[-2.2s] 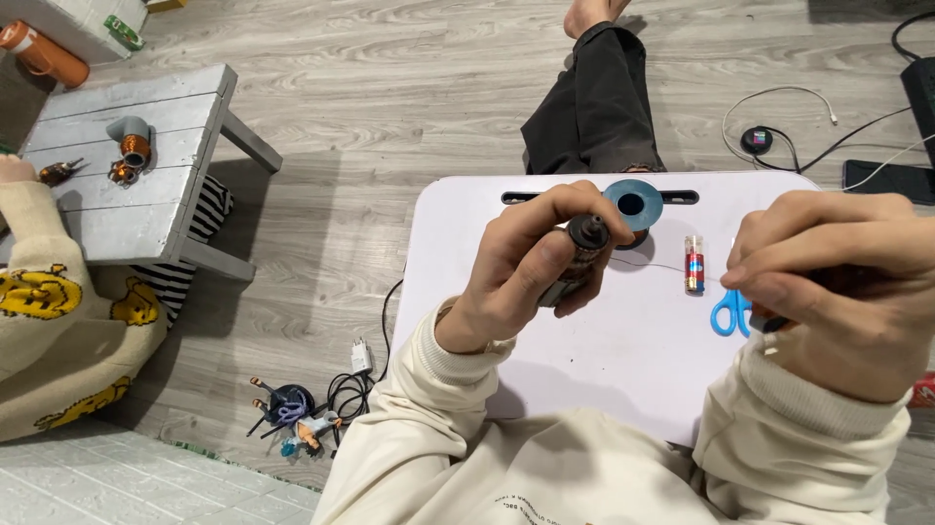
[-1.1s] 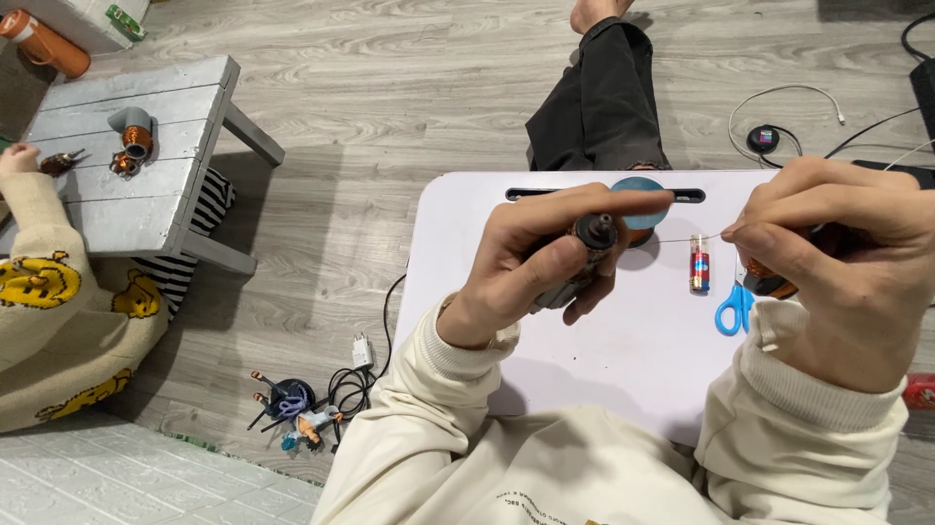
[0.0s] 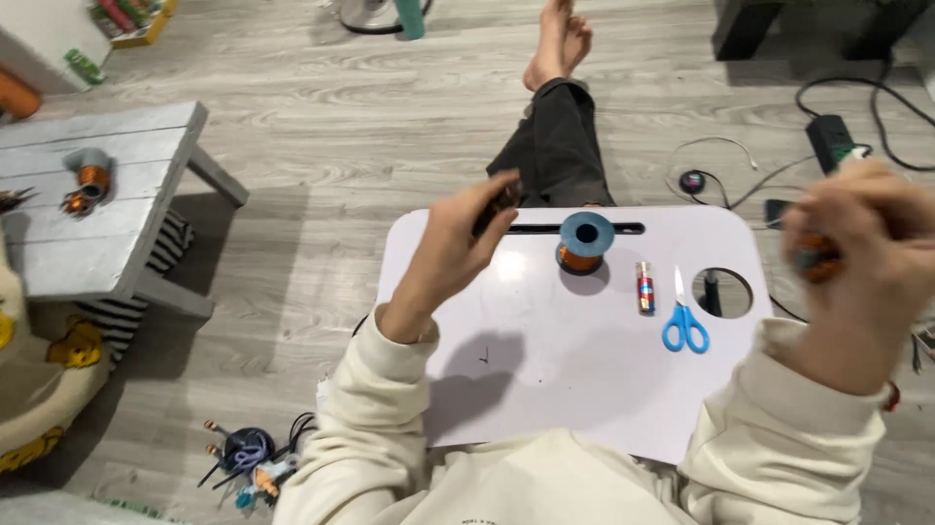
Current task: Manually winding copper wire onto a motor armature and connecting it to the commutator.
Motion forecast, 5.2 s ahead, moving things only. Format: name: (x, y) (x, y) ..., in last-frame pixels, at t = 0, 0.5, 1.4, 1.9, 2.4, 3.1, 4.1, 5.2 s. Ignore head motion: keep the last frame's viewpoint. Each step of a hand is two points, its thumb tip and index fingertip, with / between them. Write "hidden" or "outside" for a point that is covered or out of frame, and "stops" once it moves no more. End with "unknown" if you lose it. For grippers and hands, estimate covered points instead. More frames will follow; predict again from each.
steel motor armature: (497, 204) (554, 304) (535, 350) stops
gray core wound with copper wire: (818, 257) (661, 267) (617, 304) (633, 289) (629, 285) (597, 297) (638, 225) (581, 264)
left hand: (513, 218)/(519, 182) (555, 312)/(567, 288) (559, 259)/(577, 254) (556, 292)/(559, 318) (564, 326)/(550, 352) (517, 244)/(529, 257) (564, 292)/(569, 285) (576, 225)/(575, 210)
right hand: (831, 191)/(832, 210) (689, 205)/(647, 230) (648, 258)/(604, 269) (672, 238)/(636, 235) (674, 235)/(636, 223) (607, 312)/(615, 264) (658, 222)/(655, 207) (592, 270)/(593, 249)

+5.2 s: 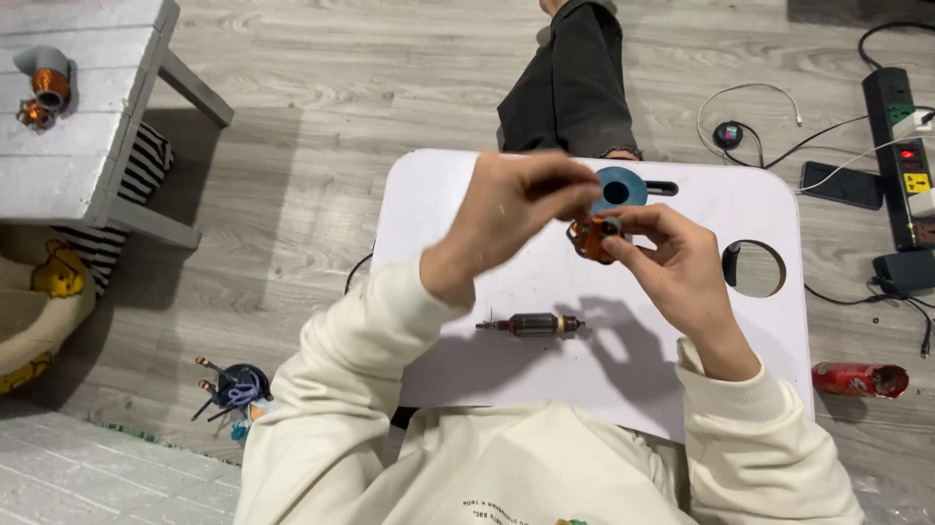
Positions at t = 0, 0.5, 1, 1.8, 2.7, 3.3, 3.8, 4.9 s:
gray core wound with copper wire: (595, 236) (662, 163) (600, 267) (602, 216) (640, 207) (589, 268) (593, 274) (578, 256)
left hand: (599, 194)/(599, 176) (577, 243)/(583, 234) (550, 210)/(553, 199) (583, 262)/(601, 259) (580, 277)/(573, 288) (548, 222)/(554, 217) (552, 228)/(564, 230) (588, 270)/(577, 242)
right hand: (606, 244)/(609, 221) (697, 166)/(693, 156) (616, 250)/(605, 231) (620, 212)/(625, 200) (674, 197)/(659, 190) (597, 255)/(595, 239) (585, 261)/(586, 251) (601, 241)/(598, 235)

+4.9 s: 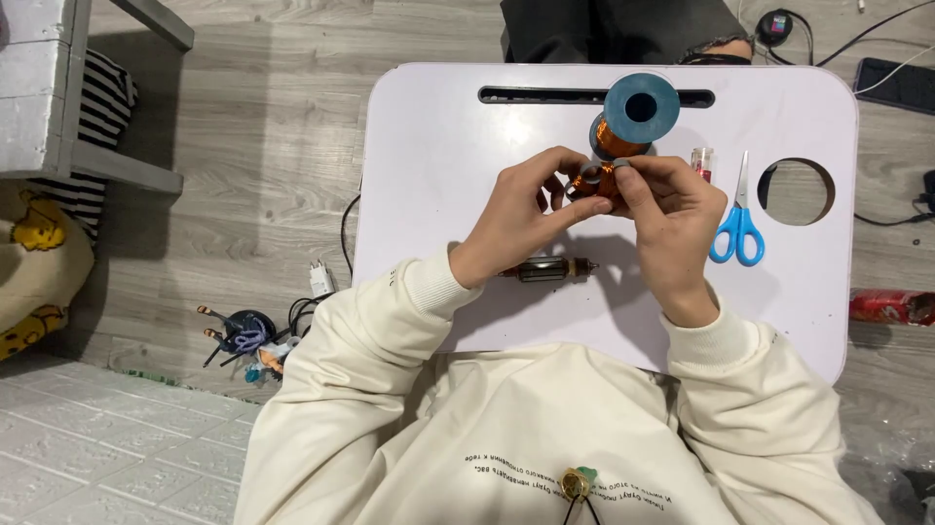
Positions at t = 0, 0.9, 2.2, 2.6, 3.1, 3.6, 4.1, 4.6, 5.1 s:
gray core wound with copper wire: (596, 184) (591, 220) (566, 193) (552, 173) (571, 210) (547, 216) (539, 211) (533, 205) (541, 203)
left hand: (609, 200)/(596, 168) (598, 235)/(604, 201) (564, 194)/(574, 184) (555, 176)/(564, 154) (574, 202)/(586, 191) (571, 199)/(573, 219) (563, 204)/(554, 222) (560, 185)/(560, 208) (565, 181)/(567, 204)
right hand: (624, 164)/(620, 157) (616, 190)/(601, 189) (592, 194)/(585, 182) (591, 197)/(585, 194) (587, 178)/(580, 173) (580, 202)/(560, 170) (576, 209)/(567, 199) (579, 208)/(569, 199) (564, 213)/(560, 203)

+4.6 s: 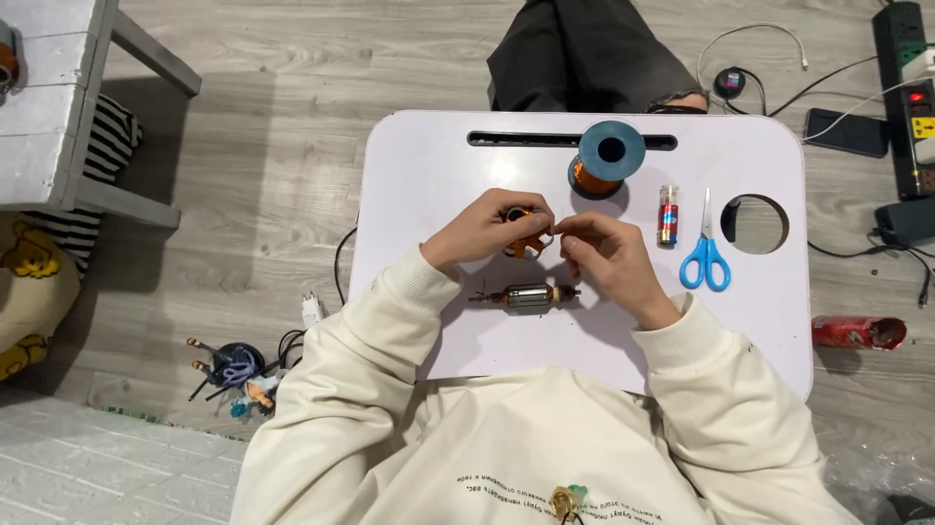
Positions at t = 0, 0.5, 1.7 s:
right hand: (566, 239)/(557, 230) (552, 242)/(549, 232) (617, 218)/(616, 199)

